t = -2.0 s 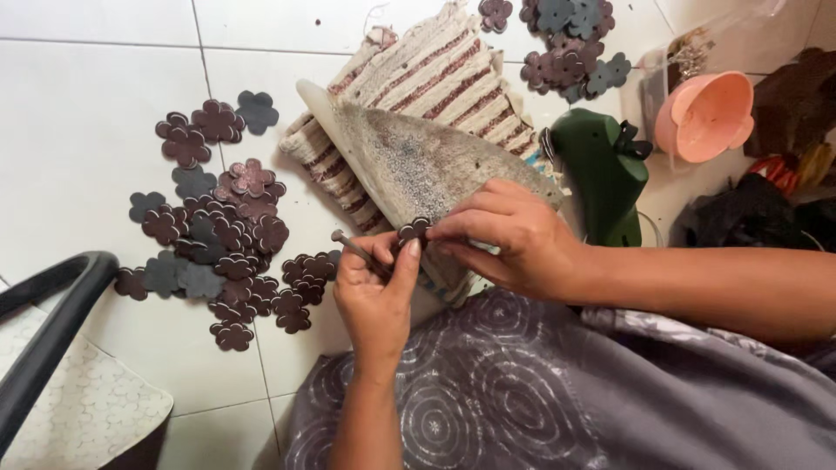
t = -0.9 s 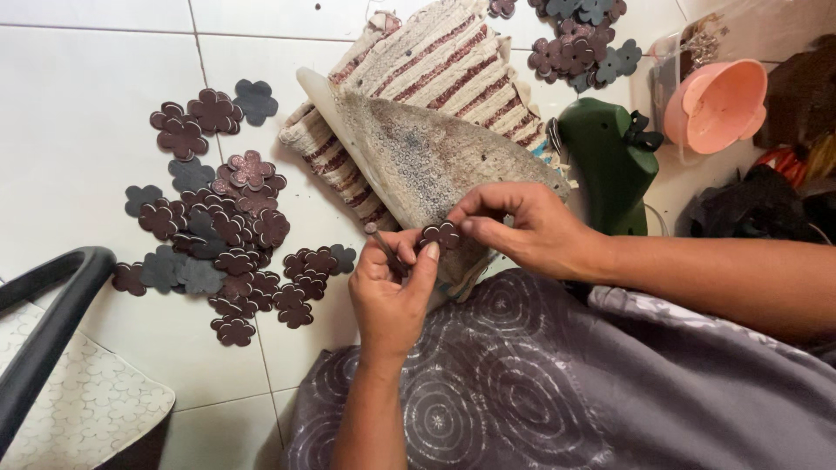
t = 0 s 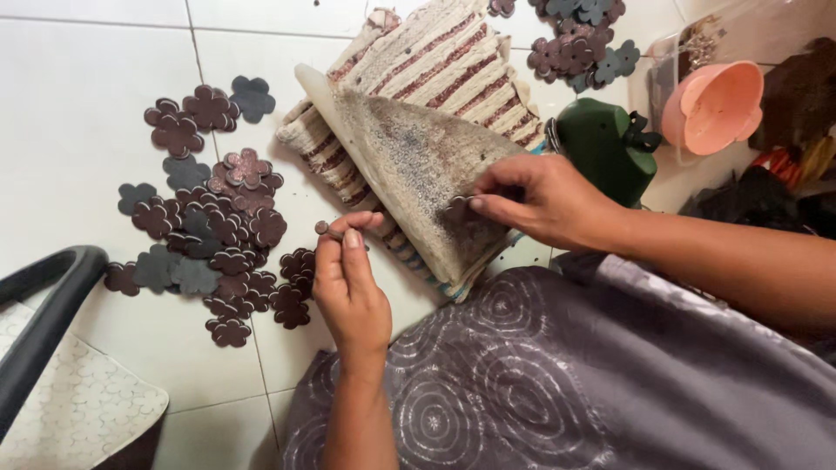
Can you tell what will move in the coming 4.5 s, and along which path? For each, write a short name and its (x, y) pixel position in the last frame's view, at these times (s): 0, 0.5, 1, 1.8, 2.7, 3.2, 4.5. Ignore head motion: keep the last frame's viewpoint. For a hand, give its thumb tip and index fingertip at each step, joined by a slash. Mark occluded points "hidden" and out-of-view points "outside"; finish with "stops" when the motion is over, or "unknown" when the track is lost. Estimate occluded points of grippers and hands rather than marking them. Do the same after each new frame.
green plastic shoe last: (606, 150) (606, 150) (606, 150) (606, 150) (618, 164) (687, 153) (512, 161)
metal hole punch: (329, 234) (335, 241) (377, 220) (396, 214) (440, 202) (443, 185) (413, 194)
brown leather flower cutout: (456, 211) (427, 188) (427, 188) (427, 188) (427, 188) (427, 188) (442, 181)
left hand: (352, 234)/(368, 218) (351, 233)/(341, 210) (396, 214)/(381, 192) (416, 203)/(408, 191) (444, 198)/(442, 182) (442, 196)/(442, 176) (431, 189)/(423, 173)
right hand: (477, 206)/(480, 197) (483, 159)/(474, 123) (644, 164)/(674, 129) (644, 172)/(653, 129) (593, 224)/(639, 145) (659, 240)/(685, 142) (522, 209)/(543, 113)

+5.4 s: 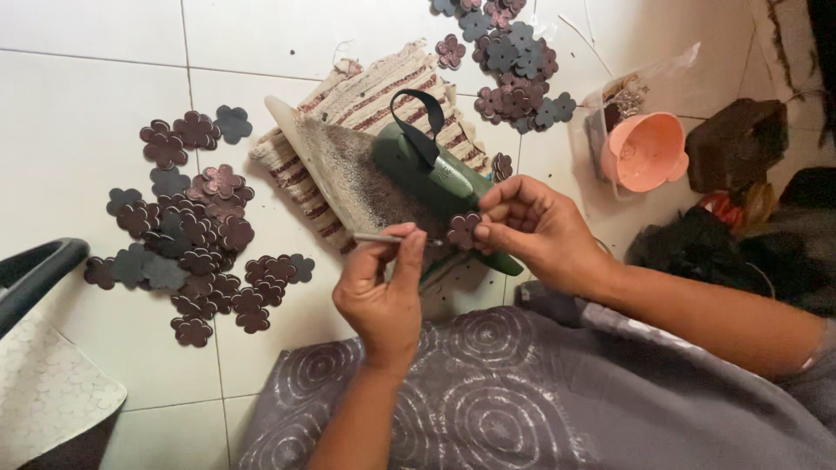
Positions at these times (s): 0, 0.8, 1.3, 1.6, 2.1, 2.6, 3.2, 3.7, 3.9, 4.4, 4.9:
metal hole punch: (389, 239) (76, 266) (133, 252) (168, 262) (242, 246) (268, 243) (294, 250) stops
brown leather flower cutout: hidden hidden hidden hidden (279, 226) hidden hidden (390, 239) stops
brown leather flower cutout: hidden hidden hidden hidden hidden hidden (329, 235) hidden hidden hidden (373, 210)
brown leather flower cutout: hidden hidden hidden hidden hidden hidden hidden (322, 236) (330, 235) (327, 225) (349, 182)
bunch of leather flower cutouts: (178, 227) (178, 227) (174, 217) (232, 260) (277, 241) (309, 232) (323, 242) (327, 243) stops
left hand: (414, 237)/(407, 231) (108, 255)/(106, 247) (156, 248)/(117, 229) (184, 252)/(185, 253) (287, 250)/(279, 230) (313, 242)/(306, 233) (336, 254)/(333, 233) (327, 257)/(321, 228) (329, 258)/(328, 230) (329, 253)/(327, 230) (328, 247)/(327, 243)
right hand: (485, 234)/(485, 210) (300, 267)/(286, 241) (186, 243)/(153, 184) (249, 256)/(240, 230) (288, 230)/(273, 212) (376, 215)/(366, 202) (342, 244)/(340, 215) (370, 201)/(359, 191) (337, 215)/(318, 199) (322, 206)/(319, 195) (344, 179)/(326, 153)

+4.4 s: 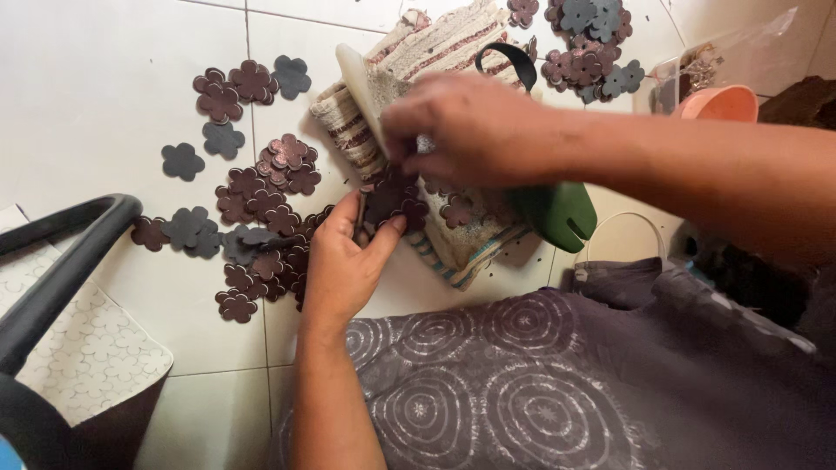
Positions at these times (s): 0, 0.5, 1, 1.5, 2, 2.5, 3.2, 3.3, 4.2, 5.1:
green plastic shoe last: (549, 202) (549, 202) (549, 202) (549, 202) (549, 202) (541, 144) (604, 119) (604, 117) (602, 118) outside
metal hole punch: (361, 213) (359, 213) (356, 209) (332, 220) (316, 210) (391, 231) hidden hidden (391, 156) (424, 132)
brown leather flower cutout: (396, 191) (419, 146) stops
brown leather flower cutout: hidden hidden (396, 210) (472, 246) (479, 235) stops
bunch of leather flower cutouts: (392, 206) (390, 209) (377, 200) (355, 211) (347, 215) stops
left hand: (400, 219)/(396, 196) (398, 213)/(394, 209) (380, 210)/(389, 203) (347, 215)/(346, 209) (333, 204)/(305, 186) (425, 217)/(406, 212) (488, 252)/(452, 222) (484, 244)/(448, 218) (405, 151)/(398, 140) (429, 140)/(428, 119)
right hand: (402, 169)/(400, 157) (419, 143)/(405, 113) (417, 221)/(406, 198) (479, 251)/(468, 260) (558, 192)/(577, 146) (539, 221)/(564, 120) (563, 199)/(588, 126) (563, 200)/(590, 125) (561, 204)/(590, 127) (709, 248)/(827, 85)

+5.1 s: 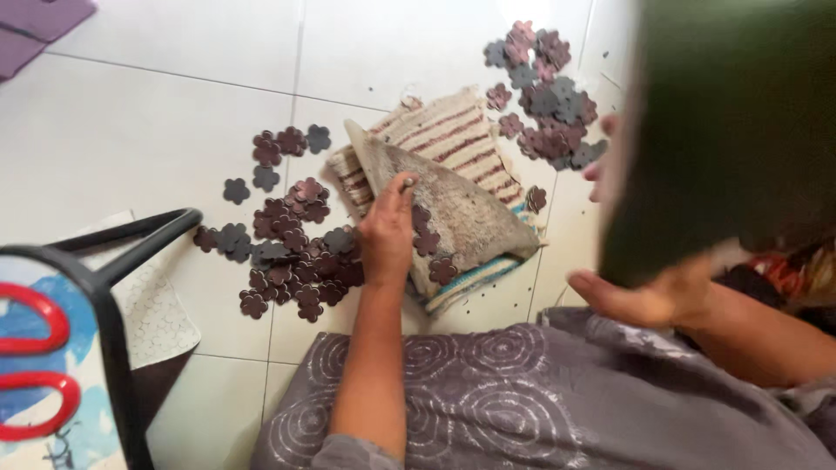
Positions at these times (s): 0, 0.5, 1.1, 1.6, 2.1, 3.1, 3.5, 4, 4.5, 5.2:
green plastic shoe last: (725, 137) (520, 158) (664, 109) (487, 184) (469, 204) (506, 189) (505, 189) (714, 160) (673, 161) (477, 218)
metal hole punch: (408, 184) (415, 180) (419, 177) (393, 174) (331, 203) (403, 217) (419, 217) (432, 216) (441, 211) (425, 207)
left hand: (412, 191)/(411, 175) (414, 189)/(409, 170) (417, 188)/(411, 169) (398, 180)/(399, 171) (330, 202)/(331, 190) (416, 216)/(416, 205) (428, 221)/(425, 203) (432, 220)/(434, 206) (437, 220)/(439, 201) (434, 216)/(432, 204)
right hand: (581, 280)/(636, 157) (540, 279)/(538, 182) (547, 267)/(582, 155) (526, 257)/(533, 166) (511, 262)/(500, 181) (524, 264)/(538, 183) (525, 263)/(539, 182) (576, 304)/(593, 212) (566, 311)/(570, 206) (524, 293)/(523, 204)

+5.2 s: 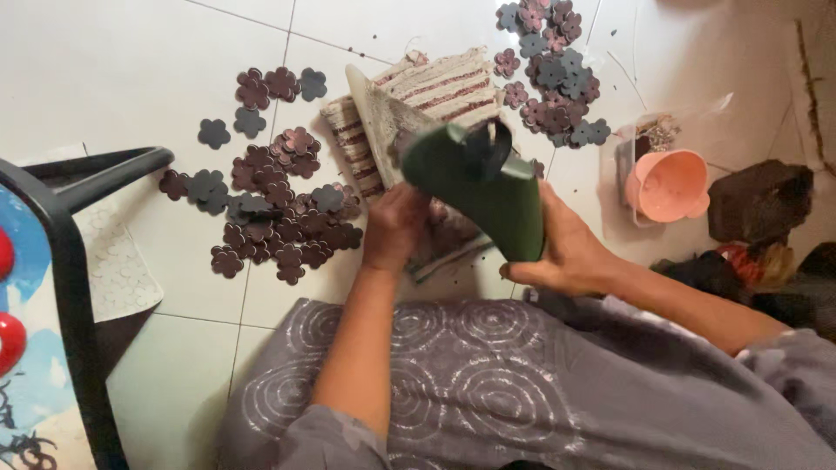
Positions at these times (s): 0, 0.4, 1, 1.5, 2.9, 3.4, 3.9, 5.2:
green plastic shoe last: (481, 185) (494, 194) (488, 194) (519, 170) (491, 216) (498, 214) (538, 201) (532, 200)
metal hole punch: (422, 173) (413, 169) (334, 171) (418, 200) hidden hidden (438, 196) (440, 229)
left hand: (429, 185)/(429, 171) (421, 175)/(423, 163) (339, 169)/(338, 152) (428, 204)/(429, 195) (435, 219)/(442, 214) (445, 220)/(443, 221) (438, 204)/(442, 190) (455, 228)/(455, 220)
right hand: (516, 268)/(525, 176) (527, 258)/(537, 177) (519, 257)/(525, 176) (530, 245)/(545, 173) (539, 292)/(544, 204) (545, 297)/(545, 214) (551, 278)/(569, 196) (539, 270)/(559, 200)

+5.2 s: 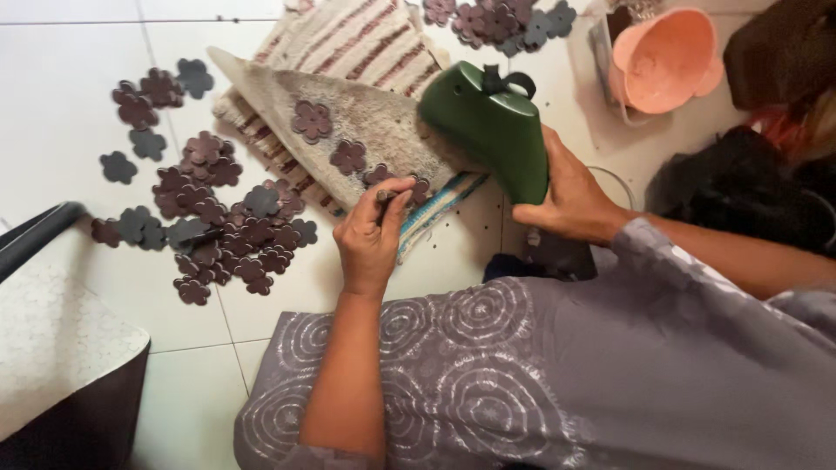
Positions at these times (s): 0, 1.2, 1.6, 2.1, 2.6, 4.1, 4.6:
green plastic shoe last: (491, 128) (497, 126) (497, 126) (737, 187) (496, 178) (424, 107) (424, 107)
metal hole punch: (387, 197) (398, 196) (411, 197) (429, 183) hidden (430, 207) (359, 215)
brown leather flower cutout: (415, 189) (415, 189) (415, 189) hidden hidden (453, 182) (464, 180)
left hand: (404, 191)/(401, 182) (412, 192)/(410, 183) (418, 195)/(418, 187) (420, 191)/(420, 172) (423, 189)/(429, 173) (447, 197)/(442, 181) (376, 205)/(382, 198)
right hand: (518, 210)/(524, 119) (523, 208)/(534, 117) (522, 209)/(530, 115) (537, 250)/(526, 158) (554, 257)/(548, 185) (471, 190)/(480, 178) (480, 182)/(486, 178)

